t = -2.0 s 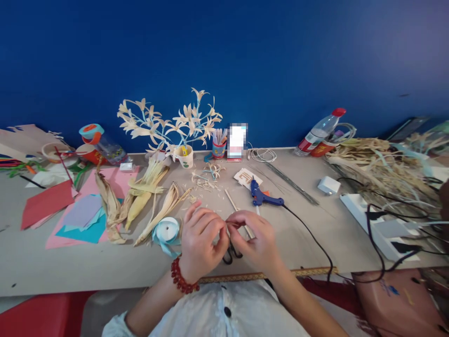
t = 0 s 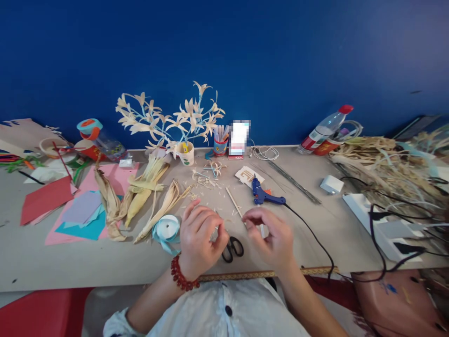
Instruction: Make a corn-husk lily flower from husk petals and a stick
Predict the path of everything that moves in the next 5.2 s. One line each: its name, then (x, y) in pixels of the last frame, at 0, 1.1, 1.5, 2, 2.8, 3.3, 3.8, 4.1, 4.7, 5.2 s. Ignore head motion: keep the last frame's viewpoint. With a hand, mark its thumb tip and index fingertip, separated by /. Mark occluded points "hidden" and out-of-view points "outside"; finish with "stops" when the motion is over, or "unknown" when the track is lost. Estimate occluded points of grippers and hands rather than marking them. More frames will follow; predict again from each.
small narrow corn-husk piece: hidden (228, 226) (227, 232) (223, 227) (219, 228) hidden hidden hidden hidden hidden
left hand: (220, 224)/(225, 227) (218, 224)/(224, 210) (220, 228)/(233, 224) (217, 225)/(224, 221) (212, 223)/(212, 224) (206, 178)/(208, 179) (208, 180)/(211, 182) (209, 180)/(214, 181) (207, 183)/(209, 186) (188, 191)/(196, 190)
right hand: (247, 223)/(243, 223) (232, 232)/(234, 234) (231, 234)/(233, 238) (228, 234)/(228, 236) (227, 234)/(220, 229) (238, 228)/(234, 226) (239, 227)/(234, 226) (239, 225)/(234, 225) (240, 225)/(235, 225) (228, 208)/(222, 202)

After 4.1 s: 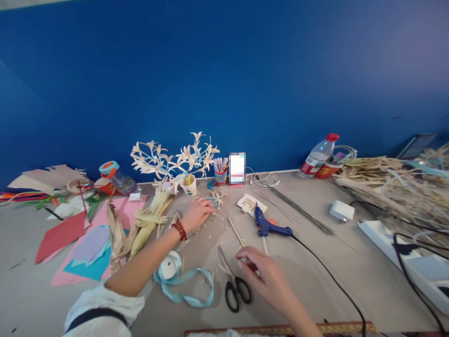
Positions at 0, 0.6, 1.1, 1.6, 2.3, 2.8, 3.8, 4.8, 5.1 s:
small narrow corn-husk piece: hidden hidden hidden (214, 266) (215, 265) (214, 263) (209, 270) (208, 277) (205, 278)
left hand: (211, 211)/(216, 211) (209, 214)/(212, 216) (189, 225)/(196, 223) (205, 270)/(214, 265) (205, 273)/(215, 265) (204, 271)/(212, 263) (203, 282)/(212, 275) (202, 278)/(211, 272) (191, 266)/(199, 263)
right hand: (241, 262)/(237, 263) (242, 262)/(237, 262) (230, 241)/(223, 235) (220, 233)/(214, 219) (222, 234)/(216, 222) (223, 237)/(216, 224) (224, 234)/(219, 224) (245, 253)/(246, 259) (229, 291)/(221, 283)

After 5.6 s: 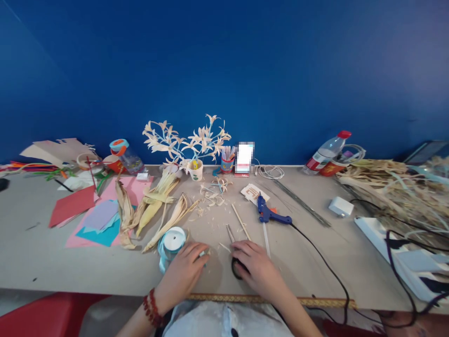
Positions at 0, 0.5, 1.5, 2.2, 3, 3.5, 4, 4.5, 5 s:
curled corn-husk petal: hidden hidden (217, 217) (227, 225) (236, 221) (238, 228) (237, 233) stops
left hand: (200, 266)/(212, 259) (207, 204)/(209, 205) (212, 218)/(214, 220) (222, 228)/(224, 230) (234, 222)/(234, 232) (231, 233)/(234, 228) (236, 235)/(234, 240) (233, 237)/(233, 240) (233, 238)/(233, 243)
right hand: (239, 263)/(231, 259) (242, 258)/(233, 253) (233, 231)/(231, 218) (235, 221)/(234, 222) (240, 215)/(240, 218) (243, 225)/(243, 228) (238, 236)/(237, 235) (234, 234)/(236, 236) (235, 235)/(237, 238)

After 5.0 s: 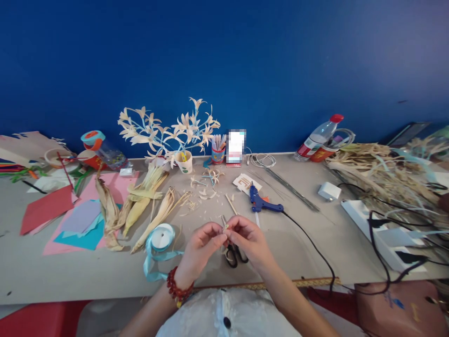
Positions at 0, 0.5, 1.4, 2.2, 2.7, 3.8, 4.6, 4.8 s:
blue hot glue gun: (260, 202) (260, 202) (257, 196) (279, 184) (259, 249) (252, 248) stops
curled corn-husk petal: (225, 229) (224, 229) (216, 232) (216, 227) stops
left hand: (224, 233)/(225, 238) (223, 233)/(224, 240) (215, 230)/(216, 238) (215, 228)/(216, 237) (217, 225)/(218, 231) stops
right hand: (226, 231)/(229, 233) (225, 230)/(229, 233) (263, 203)/(256, 195) (270, 189)/(267, 196) (248, 254)/(246, 253) (248, 253)/(248, 252) (249, 254)/(251, 257) (249, 254)/(252, 256)

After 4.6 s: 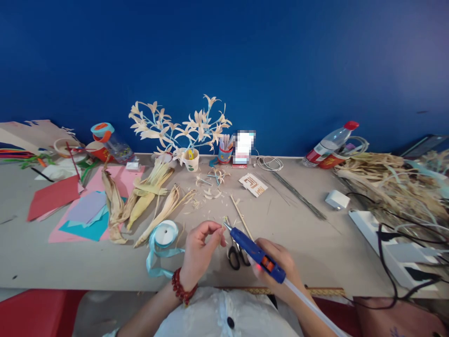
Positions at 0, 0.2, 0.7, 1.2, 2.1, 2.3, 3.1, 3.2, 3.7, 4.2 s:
blue hot glue gun: (258, 254) (258, 253) (259, 257) (259, 255) (260, 258) (261, 257) (265, 217) (264, 211) (265, 205) (268, 208)
curled corn-husk petal: (224, 227) (224, 227) (224, 228) (223, 227) (223, 228) (223, 227) (191, 234) (181, 227) (188, 219) hidden
left hand: (222, 228)/(223, 233) (222, 228)/(223, 234) (222, 229)/(223, 235) (221, 228)/(223, 235) (222, 229)/(222, 235) (221, 229)/(224, 235) (193, 236)/(194, 242) (182, 231)/(184, 237) (188, 222)/(189, 227) (122, 219)/(121, 221)
right hand: (255, 258)/(257, 261) (255, 258)/(257, 261) (257, 259)/(258, 261) (256, 259)/(258, 262) (255, 261)/(256, 262) (256, 260)/(256, 261) (264, 224)/(265, 221) (267, 218)/(268, 214) (270, 212)/(269, 203) (243, 197)/(243, 197)

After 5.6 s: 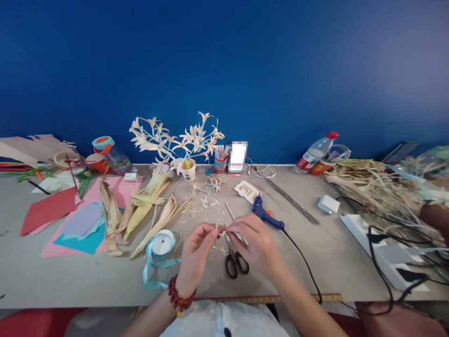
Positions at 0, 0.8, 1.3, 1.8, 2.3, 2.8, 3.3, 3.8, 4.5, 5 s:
left hand: (216, 230)/(219, 233) (221, 228)/(223, 235) (220, 230)/(223, 236) (221, 229)/(223, 236) (221, 229)/(222, 236) (221, 230)/(223, 236) (221, 230)/(223, 236) (221, 230)/(223, 237) (221, 231)/(222, 238) (222, 236)/(225, 246)
right hand: (231, 231)/(226, 234) (227, 220)/(230, 223) (228, 220)/(229, 223) (229, 220)/(229, 223) (228, 223)/(229, 220) (228, 223)/(228, 220) (229, 224)/(228, 221) (229, 224)/(227, 221) (234, 224)/(231, 219) (224, 236)/(224, 237)

